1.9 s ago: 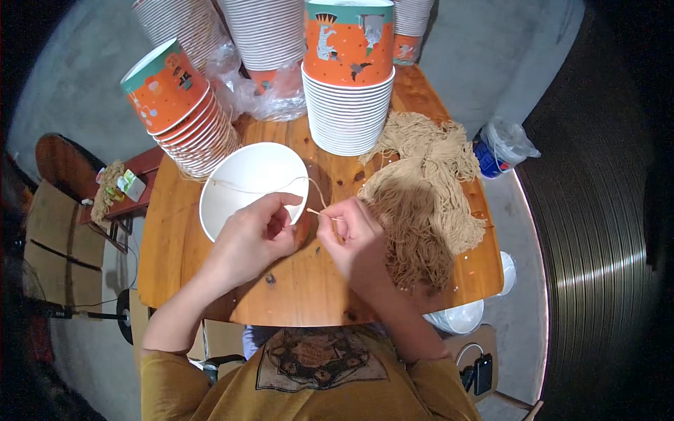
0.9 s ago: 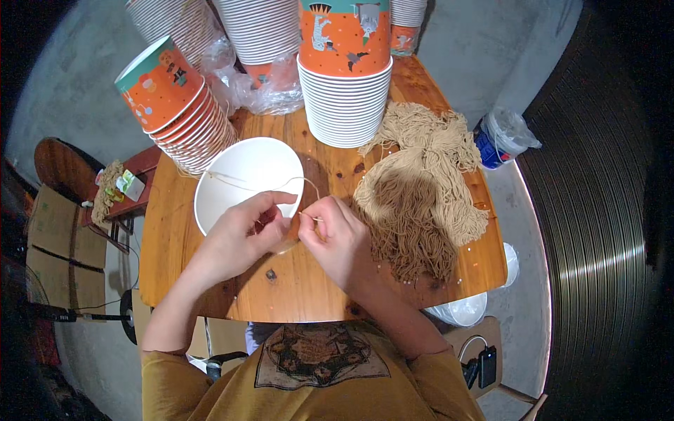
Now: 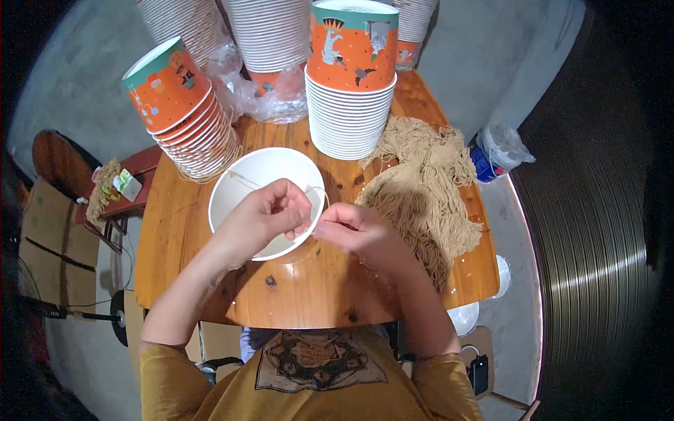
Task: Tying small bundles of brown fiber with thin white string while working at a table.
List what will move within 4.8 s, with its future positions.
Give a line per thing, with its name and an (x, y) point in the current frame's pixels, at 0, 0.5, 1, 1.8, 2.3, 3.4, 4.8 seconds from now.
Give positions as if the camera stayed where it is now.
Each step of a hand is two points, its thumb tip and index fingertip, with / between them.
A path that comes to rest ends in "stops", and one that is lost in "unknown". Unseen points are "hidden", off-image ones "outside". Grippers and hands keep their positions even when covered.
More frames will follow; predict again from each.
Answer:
orange paper bucket with white inside: (266, 200) (269, 201) (272, 202) (274, 201) (274, 201) (288, 205) (295, 205)
thin beige string: (318, 193) (317, 215) (332, 197) (325, 214) (330, 211) (343, 217) (350, 225)
left hand: (306, 210)/(303, 209) (320, 220)/(324, 221) (322, 220)/(325, 227) (316, 219)/(319, 213) (318, 221)/(322, 214) (346, 224)/(345, 229) (335, 224)/(340, 217)
right hand: (318, 230)/(322, 232) (319, 207)/(320, 207) (335, 226)/(339, 216) (327, 232)/(324, 226) (342, 221)/(342, 215) (349, 212)/(342, 204) (345, 242)/(346, 233)

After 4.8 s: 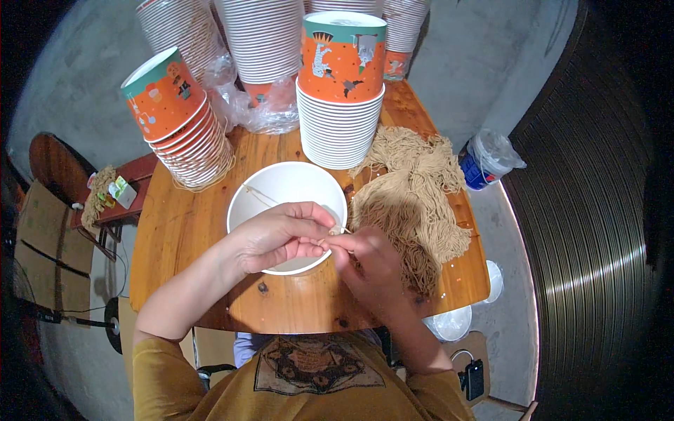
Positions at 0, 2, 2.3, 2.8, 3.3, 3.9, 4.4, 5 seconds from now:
left hand: (325, 231)/(330, 224) (331, 235)/(328, 228) (329, 234)/(326, 228) (327, 236)/(323, 230) (323, 237)/(325, 228) (325, 236)/(325, 233) (333, 237)/(332, 224) (338, 238)/(336, 217)
right hand: (335, 249)/(335, 239) (338, 244)/(347, 240) (339, 241)/(345, 238) (334, 243)/(341, 238) (336, 241)/(346, 239) (333, 245)/(343, 241) (342, 241)/(347, 236) (345, 236)/(343, 242)

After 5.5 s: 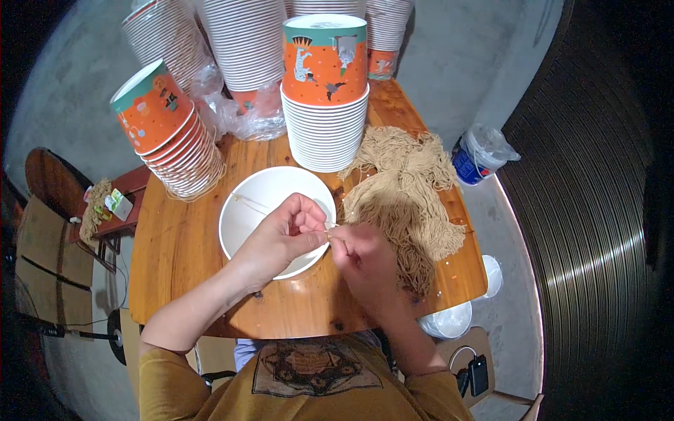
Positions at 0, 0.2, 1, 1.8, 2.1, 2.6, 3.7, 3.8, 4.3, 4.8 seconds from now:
orange paper bucket with white inside: (277, 218) (277, 219) (276, 219) (275, 217) (275, 215) (283, 220) (280, 207) stops
thin beige string: (330, 234) (331, 233) (331, 241) (331, 242) (341, 242) (291, 190) (298, 189) (298, 190) (297, 191) (296, 195)
left hand: (327, 238)/(321, 220) (328, 238)/(322, 221) (319, 240)/(318, 236) (315, 236)/(311, 232) (313, 251)/(303, 242) (281, 274)/(278, 266) (290, 248)/(281, 245) stops
right hand: (336, 242)/(336, 236) (335, 244)/(337, 238) (340, 247)/(343, 239) (336, 251)/(346, 244) (358, 253)/(358, 237) (306, 234)/(306, 229) (301, 216)/(303, 211) (302, 217)/(303, 211) (300, 239)/(304, 232) (304, 227)/(307, 226)

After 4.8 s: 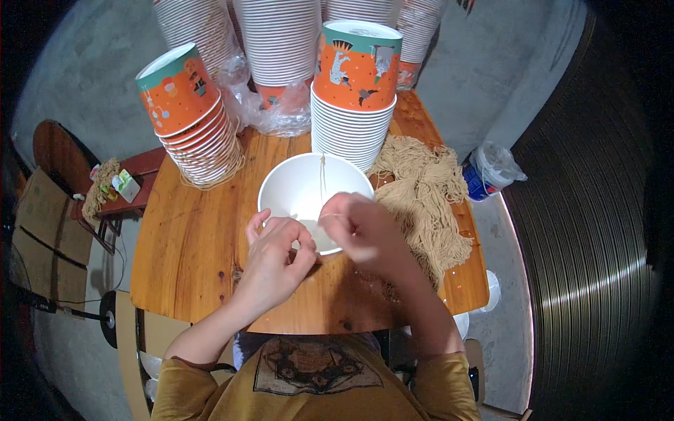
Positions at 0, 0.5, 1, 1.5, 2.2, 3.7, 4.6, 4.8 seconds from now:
orange paper bucket with white inside: (316, 202) (312, 204) (305, 202) (184, 253) (164, 86) (175, 87) stops
orange paper bucket with white inside: (358, 67) (358, 67) (358, 67) (358, 67) (358, 67) (305, 153) (255, 202) (255, 202)
left hand: (308, 247)/(302, 245) (303, 249)/(296, 247) (292, 256)/(296, 244) (138, 220)/(137, 184) (149, 252)/(154, 246) (279, 220)/(275, 194) (306, 284)/(311, 267) (291, 280)/(299, 282)
right hand: (328, 224)/(331, 224) (330, 199)/(333, 207) (341, 211)/(352, 203) (271, 227)/(275, 221) (214, 118)/(216, 124) (398, 172)/(392, 169) (319, 272)/(318, 266) (333, 274)/(335, 264)

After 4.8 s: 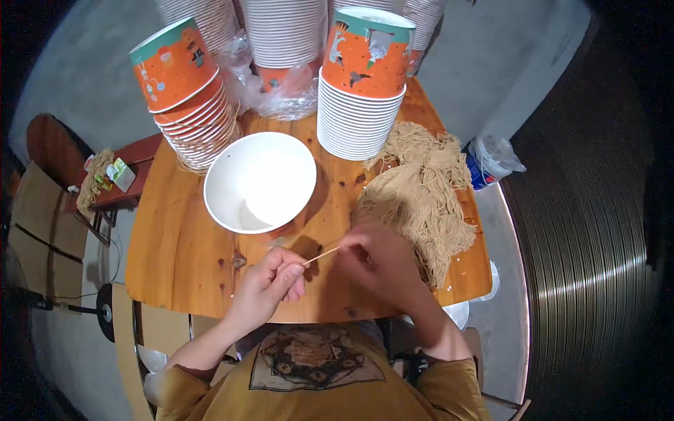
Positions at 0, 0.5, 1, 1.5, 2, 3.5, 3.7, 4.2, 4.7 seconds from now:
thin beige string: (322, 255) (298, 272) (303, 257) (303, 247) (298, 246) (301, 215) (300, 215) (293, 207) (291, 189)
left hand: (298, 267)/(305, 269) (293, 272)/(286, 275) (292, 264)/(284, 259) (293, 257)/(292, 249) (293, 261)/(290, 247) (293, 209)/(293, 209) (294, 206)/(289, 209) (277, 192)/(272, 193) (283, 183)/(282, 179)
right hand: (342, 260)/(344, 249) (324, 255)/(323, 237) (313, 259)/(313, 254) (305, 254)/(310, 248) (300, 249)/(302, 249) (299, 218)/(309, 212) (300, 217)/(307, 212) (310, 218)/(307, 213) (296, 204)/(298, 198)

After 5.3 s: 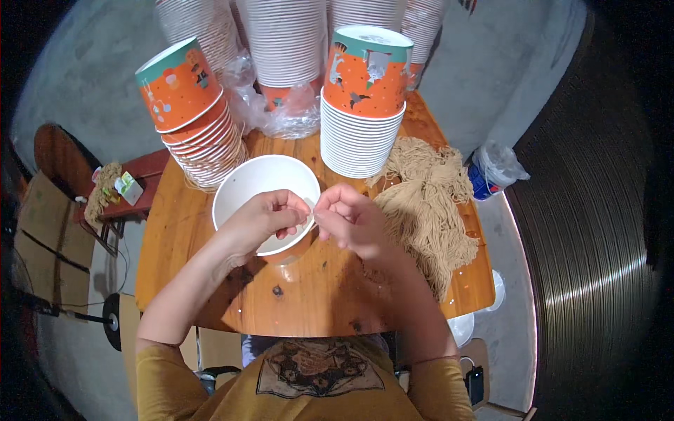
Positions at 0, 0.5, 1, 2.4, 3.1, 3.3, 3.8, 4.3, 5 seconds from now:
orange paper bucket with white inside: (266, 204) (275, 206) (279, 205) (283, 198) (285, 195) (287, 194) stops
thin beige string: (313, 215) (329, 231) (334, 220) (322, 217) (327, 222) (326, 222) (330, 224) (327, 223) (328, 219)
left hand: (304, 219)/(308, 212) (312, 232)/(320, 228) (320, 224)/(325, 222) (318, 221)/(318, 206) (316, 224)/(312, 214) (315, 225)/(314, 216) (313, 219)/(311, 212) (314, 220)/(309, 215) (320, 214)/(316, 197)
right hand: (316, 211)/(315, 209) (335, 188)/(324, 186) (326, 239)/(333, 234) (323, 224)/(325, 219) (329, 225)/(334, 222) (328, 227)/(334, 221) (326, 226)/(332, 221) (326, 229)/(333, 223) (336, 224)/(338, 216)

